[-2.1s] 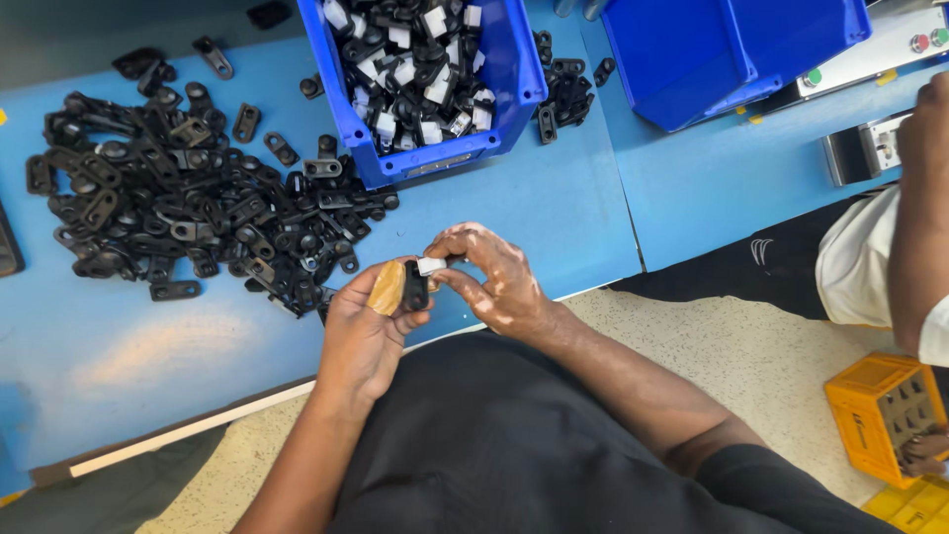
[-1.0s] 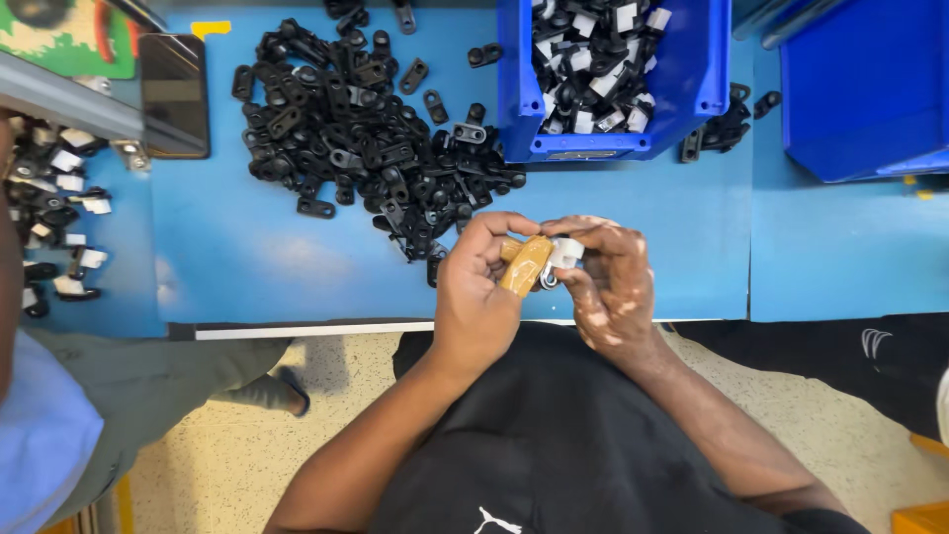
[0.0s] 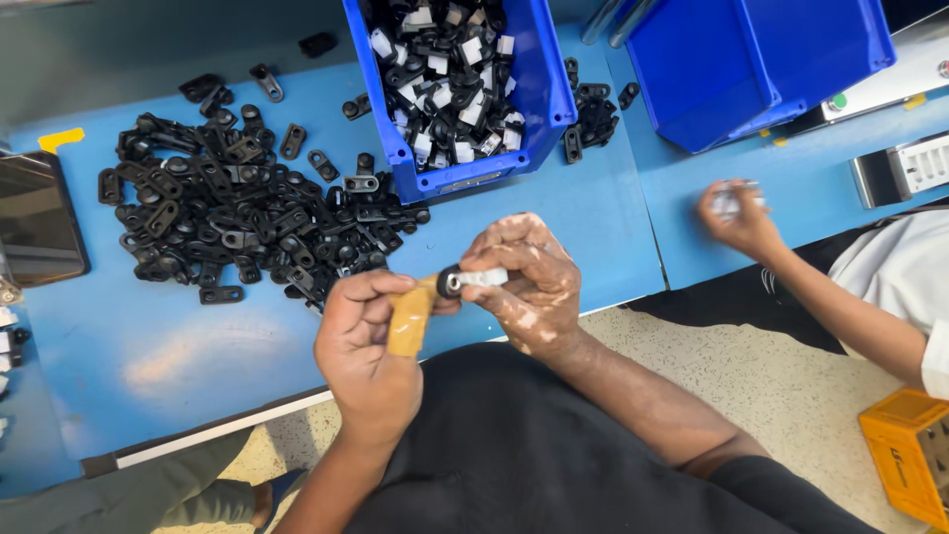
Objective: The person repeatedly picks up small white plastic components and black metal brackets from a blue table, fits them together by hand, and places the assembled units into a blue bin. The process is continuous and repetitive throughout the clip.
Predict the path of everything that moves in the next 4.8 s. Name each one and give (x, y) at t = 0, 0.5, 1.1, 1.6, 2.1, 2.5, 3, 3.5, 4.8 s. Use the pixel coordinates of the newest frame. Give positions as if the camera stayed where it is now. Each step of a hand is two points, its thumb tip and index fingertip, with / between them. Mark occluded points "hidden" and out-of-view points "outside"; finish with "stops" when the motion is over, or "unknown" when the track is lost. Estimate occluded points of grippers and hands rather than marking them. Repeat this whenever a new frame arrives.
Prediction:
white plastic component with metal lug: (483, 277) (460, 298) (457, 309) (466, 303) hidden hidden hidden hidden hidden
black oblong bracket: (449, 282) (430, 274) (450, 284) (463, 274) hidden hidden hidden hidden hidden
white plastic component with metal lug: (435, 277) (435, 277) (435, 277) (435, 277) (435, 277) (446, 269) (453, 249) (442, 246) (476, 192)
bunch of black brackets: (341, 249) (341, 249) (341, 249) (341, 249) (341, 249) (329, 260) (373, 246) (384, 264) (346, 200)
left hand: (420, 297)/(406, 278) (430, 287)/(400, 261) (419, 275)/(411, 251) (445, 295)/(427, 261) (375, 322)/(364, 298) (387, 318)/(326, 268) (411, 272)/(379, 223) (368, 233)/(389, 209) (399, 244)/(406, 204)
right hand: (458, 292)/(469, 260) (444, 301)/(465, 278) (435, 346)/(483, 294) (438, 337)/(478, 281) (464, 267)/(457, 228) (460, 284)/(450, 257) (457, 265)/(455, 241) (450, 266)/(452, 242) (473, 239)/(475, 216)

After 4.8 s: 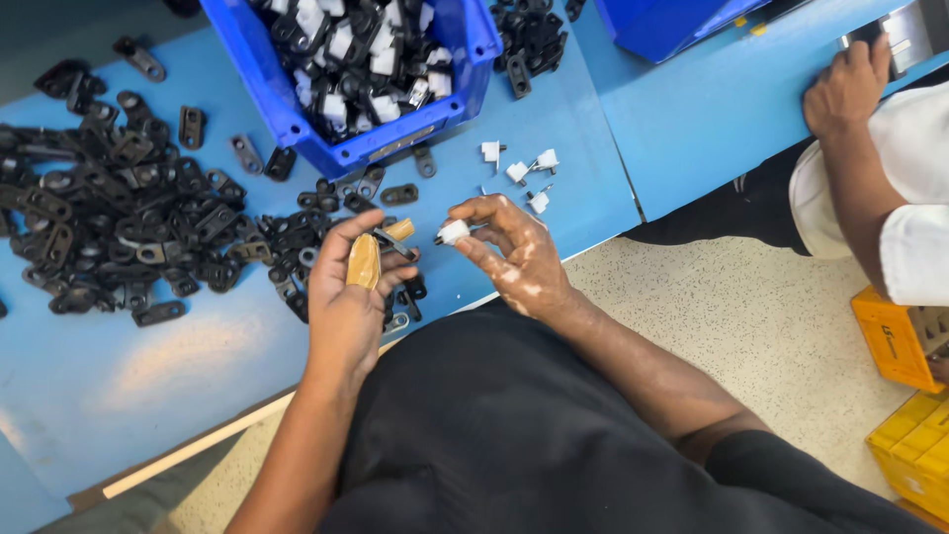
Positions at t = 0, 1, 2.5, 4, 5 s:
white plastic component with metal lug: (452, 233) (370, 284) (418, 315) hidden hidden
black oblong bracket: (389, 240) (386, 274) (421, 263) hidden hidden
white plastic component with metal lug: (432, 300) (432, 300) (432, 300) (432, 300) (389, 294)
left hand: (382, 263)/(379, 219) (394, 305)/(374, 277) (386, 277)/(374, 255) (396, 287)/(387, 264) (372, 274)/(397, 275)
right hand: (459, 244)/(457, 217) (408, 293)/(400, 253) (420, 334)/(442, 274) (418, 220)/(416, 150) (418, 285)/(410, 272)

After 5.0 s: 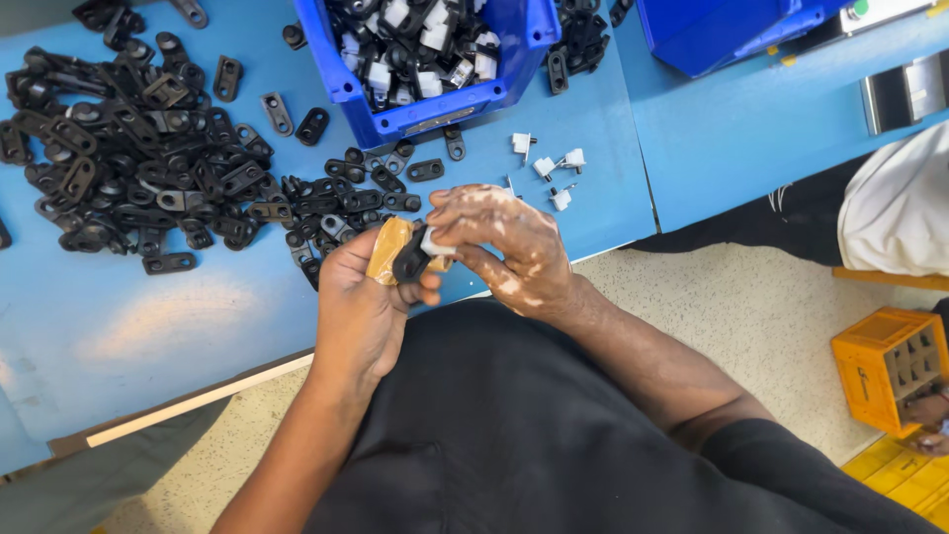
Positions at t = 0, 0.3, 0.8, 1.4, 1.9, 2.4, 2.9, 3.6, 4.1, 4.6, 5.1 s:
white plastic component with metal lug: (436, 242) (430, 256) (419, 280) (406, 309) (418, 280) (437, 283) (423, 301) (427, 318) hidden hidden hidden
black oblong bracket: (411, 258) (407, 264) (401, 275) (393, 289) (399, 274) (412, 284) (388, 268) (436, 280) hidden hidden hidden
white plastic component with metal lug: hidden hidden hidden hidden hidden hidden hidden hidden hidden (476, 221) (423, 277)
left hand: (398, 235)/(422, 241) (463, 263)/(470, 233) (575, 227)/(561, 202) (384, 324)/(379, 287) (405, 303)/(393, 252) (383, 298)/(354, 274) (385, 294)/(353, 263) (407, 298)/(384, 269) (416, 290)/(417, 258) (380, 278)/(404, 240) (385, 287)/(381, 256)
right hand: (445, 251)/(441, 235) (489, 252)/(464, 233) (450, 230)/(438, 210) (406, 336)/(414, 292) (418, 311)/(435, 265) (415, 310)/(426, 266) (414, 324)/(413, 279) (404, 336)/(446, 296) (439, 239)/(441, 208) (460, 239)/(474, 217) (423, 292)/(420, 261)

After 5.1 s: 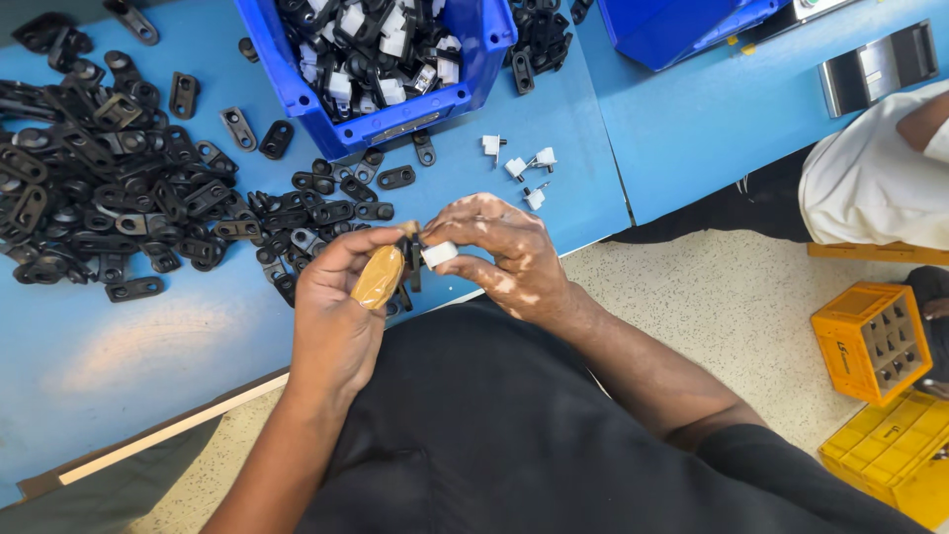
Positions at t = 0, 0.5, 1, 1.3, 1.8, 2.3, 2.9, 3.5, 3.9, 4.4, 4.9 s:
white plastic component with metal lug: (439, 254) (431, 270) (421, 255) (427, 260) (456, 260) (461, 263) (426, 294) (373, 138) hidden hidden hidden
black oblong bracket: (411, 261) (408, 282) (403, 246) (410, 262) (422, 257) (419, 253) (430, 251) hidden hidden hidden hidden
white plastic component with metal lug: (544, 157) (544, 157) (544, 157) (544, 157) (544, 157) (544, 157) (544, 157) (534, 170) (531, 173) (453, 215) (461, 226)
left hand: (400, 268)/(394, 236) (399, 267)/(414, 258) (386, 278)/(374, 224) (395, 269)/(370, 228) (403, 280)/(373, 243) (401, 276)/(362, 251) (401, 271)/(379, 240) (374, 345)/(393, 304) (420, 270)/(410, 255) (364, 254)/(353, 223) (357, 356)/(398, 309)
right hand: (441, 269)/(436, 236) (444, 274)/(429, 265) (424, 276)/(431, 236) (421, 286)/(434, 240) (434, 277)/(454, 239) (424, 279)/(436, 258) (413, 338)/(441, 265) (470, 201)/(473, 111) (509, 192)/(531, 157) (454, 210)/(458, 196) (464, 239)/(457, 218)

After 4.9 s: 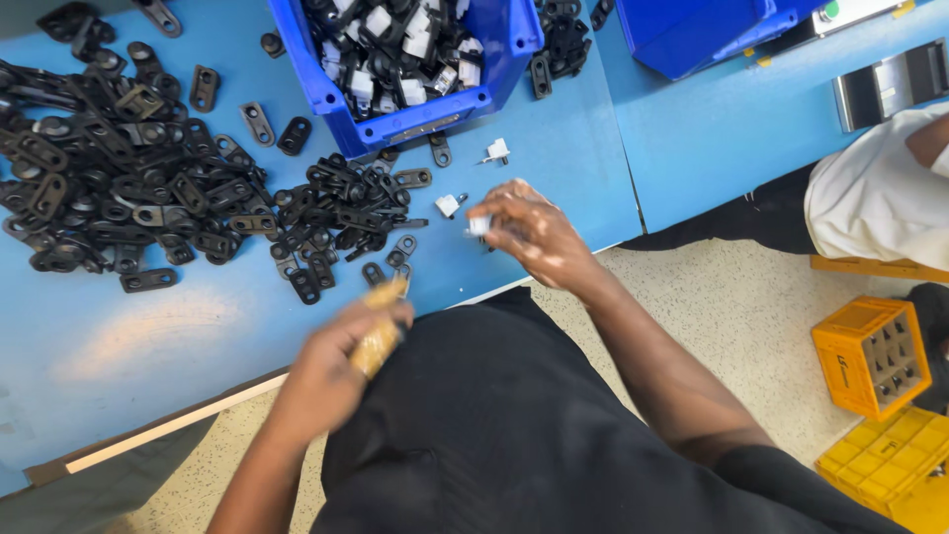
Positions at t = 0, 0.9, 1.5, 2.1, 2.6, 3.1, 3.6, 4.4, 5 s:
white plastic component with metal lug: (479, 225) (437, 276) (435, 278) (443, 278) (458, 271) (488, 262) (508, 250) (459, 303) hidden
black oblong bracket: hidden (416, 291) (426, 287) (420, 263) (434, 275) (449, 263) (456, 239) (446, 281) hidden
left hand: (365, 351)/(410, 306) (399, 280)/(414, 272) (419, 299)/(400, 264) (416, 297)/(403, 254) (416, 266)/(388, 238) (439, 274)/(403, 239) (431, 263)/(397, 241) (398, 269)/(381, 241) (402, 279)/(382, 262)
right hand: (479, 239)/(473, 216) (446, 292)/(442, 271) (445, 280)/(436, 246) (432, 304)/(448, 255) (439, 298)/(460, 251) (457, 288)/(470, 235) (459, 269)/(476, 236) (439, 327)/(484, 264) (473, 204)/(477, 155)

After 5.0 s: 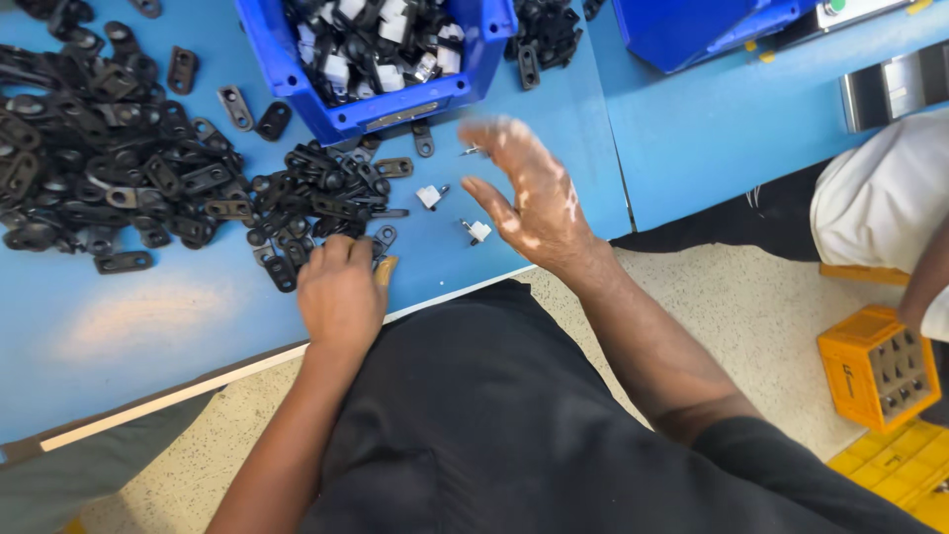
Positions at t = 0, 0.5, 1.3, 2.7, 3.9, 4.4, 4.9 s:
white plastic component with metal lug: (479, 231) (477, 244) hidden (449, 221) (444, 214) (454, 214) (438, 232)
black oblong bracket: hidden (397, 259) (443, 236) (431, 243) (416, 222) stops
left hand: (391, 261)/(371, 244) (379, 252)/(393, 250) (443, 268)/(466, 241) (406, 256)/(419, 215) (410, 248)/(404, 206) (426, 253)/(419, 221) (422, 248)/(399, 202)
right hand: (460, 182)/(463, 132) (488, 246)/(471, 229) (441, 200)/(429, 192) (456, 235)/(457, 201) (440, 243)/(456, 202) (444, 241)/(449, 202) (428, 266)/(446, 215)

